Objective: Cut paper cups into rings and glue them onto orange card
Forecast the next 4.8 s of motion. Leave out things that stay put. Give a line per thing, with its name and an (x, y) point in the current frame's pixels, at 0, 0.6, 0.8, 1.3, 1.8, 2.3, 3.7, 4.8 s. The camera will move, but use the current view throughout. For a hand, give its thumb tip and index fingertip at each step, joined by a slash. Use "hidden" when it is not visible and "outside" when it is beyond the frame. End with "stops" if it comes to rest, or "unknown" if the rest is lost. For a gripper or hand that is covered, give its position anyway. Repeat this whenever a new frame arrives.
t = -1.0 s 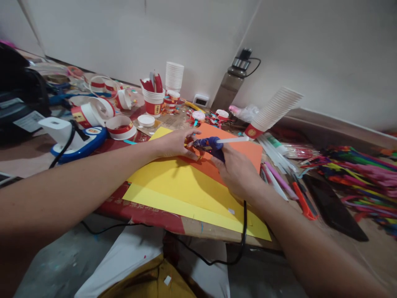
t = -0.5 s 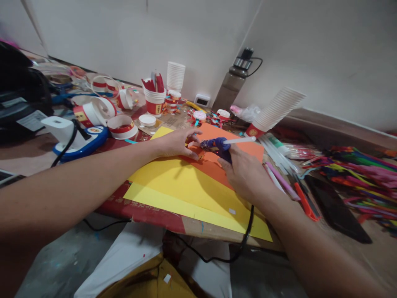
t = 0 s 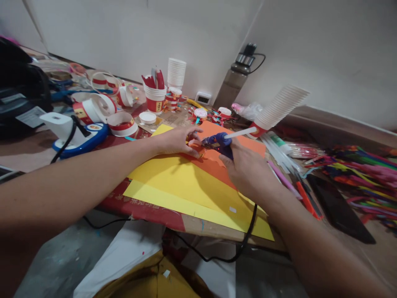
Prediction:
blue hot glue gun: (219, 142) (218, 141) (217, 142) (214, 142) (220, 143) (215, 142) (210, 143) (226, 144)
right hand: (222, 154)/(222, 144) (220, 154)/(220, 144) (219, 153)/(220, 145) (217, 153)/(217, 144) (222, 155)/(222, 147) (219, 153)/(217, 144) (213, 153)/(213, 145) (227, 155)/(226, 146)

